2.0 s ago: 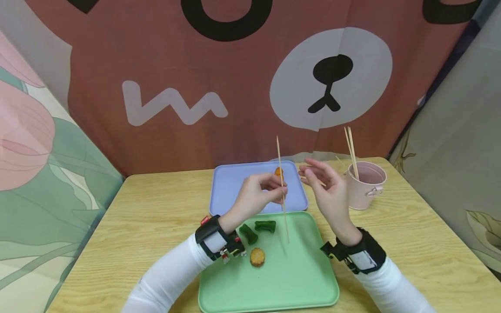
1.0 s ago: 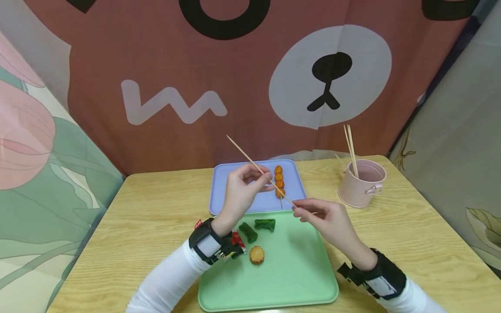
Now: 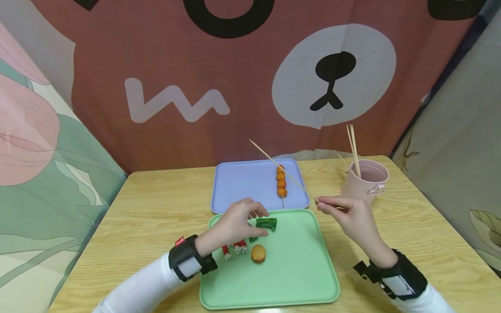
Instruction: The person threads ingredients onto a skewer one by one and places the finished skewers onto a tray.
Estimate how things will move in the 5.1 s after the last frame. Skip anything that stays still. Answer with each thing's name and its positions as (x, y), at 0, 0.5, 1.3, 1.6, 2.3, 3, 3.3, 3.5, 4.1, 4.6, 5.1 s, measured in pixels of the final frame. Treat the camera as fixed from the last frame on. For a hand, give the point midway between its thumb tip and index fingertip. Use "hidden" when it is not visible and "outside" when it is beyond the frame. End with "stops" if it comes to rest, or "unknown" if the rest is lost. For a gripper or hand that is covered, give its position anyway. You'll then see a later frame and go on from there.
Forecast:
wooden skewer: (288, 175) (298, 179) (299, 178) (299, 174) (298, 165) (274, 185) (273, 186) (273, 185) (272, 186) stops
golden grilled fish cake: (258, 254) (258, 254) (258, 252) (257, 248) (246, 211) (221, 177) (218, 169) stops
left hand: (270, 227) (266, 249) (264, 259) (264, 252) (250, 214) (222, 176) (220, 168) stops
right hand: (321, 204) (332, 205) (332, 205) (333, 202) (330, 194) (318, 201) (320, 203) (320, 203) (320, 204) stops

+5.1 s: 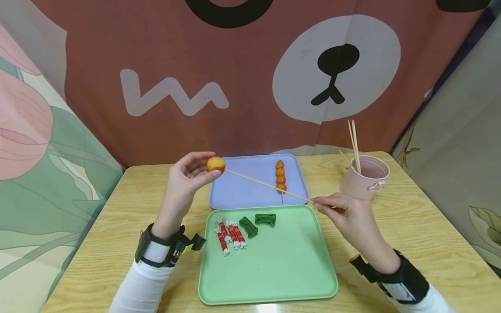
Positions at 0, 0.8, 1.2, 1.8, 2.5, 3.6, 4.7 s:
wooden skewer: (272, 187) (265, 183) (261, 181) (257, 183) (257, 182) (255, 182) (293, 180)
golden grilled fish cake: (216, 165) (232, 169) (239, 171) (257, 181) (267, 184) (274, 191) (314, 191)
left hand: (218, 164) (234, 171) (242, 171) (259, 181) (270, 186) (279, 191) (252, 230)
right hand: (318, 204) (308, 202) (305, 201) (299, 203) (298, 204) (295, 207) (334, 204)

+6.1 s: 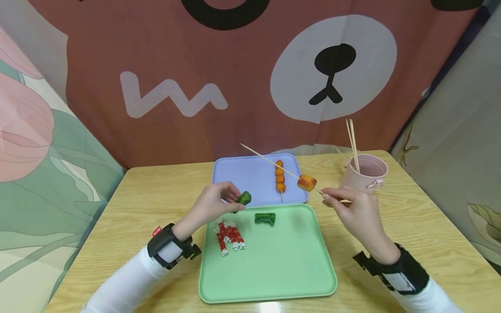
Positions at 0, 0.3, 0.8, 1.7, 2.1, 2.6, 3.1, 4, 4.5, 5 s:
wooden skewer: (287, 171) (283, 170) (278, 178) (277, 184) (276, 185) (275, 185) (273, 185) (269, 186) (259, 181) (258, 181)
golden grilled fish cake: (307, 183) (304, 181) (300, 190) (300, 196) (299, 196) (297, 196) (294, 198) (288, 199) (277, 193) (275, 192)
green pepper piece: (244, 199) (235, 182) (226, 163) (225, 155) (225, 156) (227, 157) (229, 158) (236, 164) (245, 169) (255, 178)
left hand: (244, 204) (235, 188) (223, 168) (224, 158) (225, 160) (229, 163) (231, 166) (237, 172) (246, 177) (256, 185)
right hand: (327, 196) (323, 194) (321, 202) (321, 208) (320, 209) (317, 210) (314, 212) (307, 214) (295, 210) (293, 209)

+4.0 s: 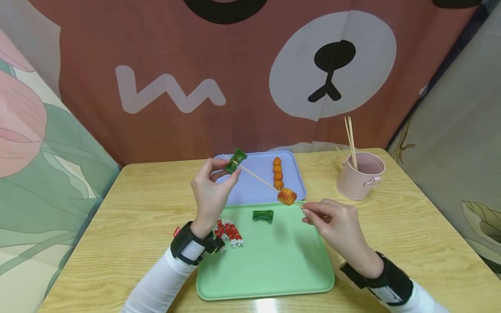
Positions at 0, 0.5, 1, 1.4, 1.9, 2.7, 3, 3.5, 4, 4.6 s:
wooden skewer: (268, 183) (258, 178) (257, 179) (257, 177) (275, 175) (292, 185) (291, 186) (291, 185) (281, 177) (273, 173)
golden grilled fish cake: (287, 197) (276, 190) (274, 190) (274, 189) (292, 188) (309, 197) (308, 198) (306, 197) (299, 189) (291, 186)
green pepper piece: (236, 162) (245, 166) (255, 175) (258, 176) (277, 176) (293, 185) (291, 186) (291, 184) (283, 176) (275, 173)
green pepper piece: (263, 216) (263, 216) (263, 216) (263, 216) (263, 216) (263, 215) (263, 215) (262, 212) (252, 189) (231, 159)
left hand: (236, 169) (245, 175) (255, 182) (259, 183) (249, 181) (260, 218) (262, 218) (260, 213) (250, 192) (229, 163)
right hand: (306, 212) (294, 207) (292, 207) (291, 206) (311, 203) (328, 212) (326, 212) (325, 211) (318, 203) (310, 201)

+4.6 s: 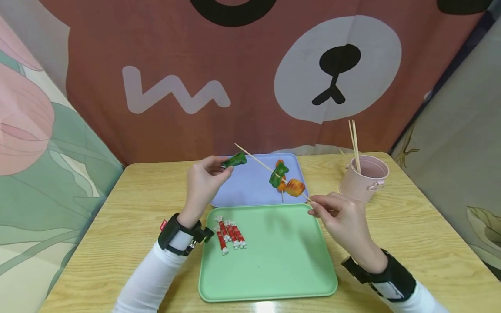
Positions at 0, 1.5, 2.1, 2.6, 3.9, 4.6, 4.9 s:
wooden skewer: (276, 175) (266, 175) (267, 176) (267, 176) (269, 179) (266, 176) (265, 175)
golden grilled fish cake: (294, 188) (286, 189) (286, 189) (286, 190) (285, 191) (281, 192) (275, 194)
green pepper piece: (279, 175) (270, 176) (270, 176) (269, 177) stops
green pepper piece: (236, 160) (221, 142) (228, 147) (233, 151) (257, 168) stops
left hand: (233, 164) (219, 150) (227, 154) (233, 157) (256, 175) (256, 173) (256, 168)
right hand: (314, 204) (306, 205) (305, 204) (304, 206) (303, 208) (296, 211) (287, 215)

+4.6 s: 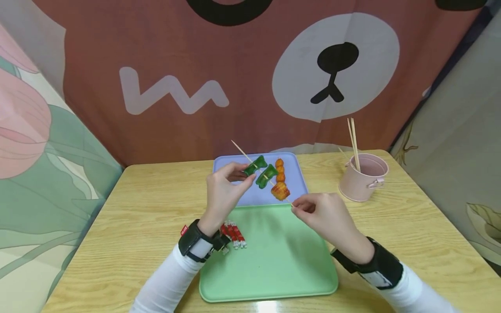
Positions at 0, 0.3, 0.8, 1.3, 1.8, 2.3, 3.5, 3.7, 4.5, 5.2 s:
golden grilled fish cake: (280, 191) (274, 193) (271, 186) (270, 182) (269, 183) (269, 185) stops
green pepper piece: (255, 166) (256, 165) (261, 159) (263, 160) (264, 164) (264, 166) stops
left hand: (255, 172) (255, 168) (228, 166) (211, 173) (192, 180) (179, 183) (177, 181) (180, 177) (207, 158) (229, 154)
right hand: (295, 210) (287, 214) (278, 205) (276, 198) (275, 199) (274, 200) (270, 196) (280, 175) (343, 146) (344, 148)

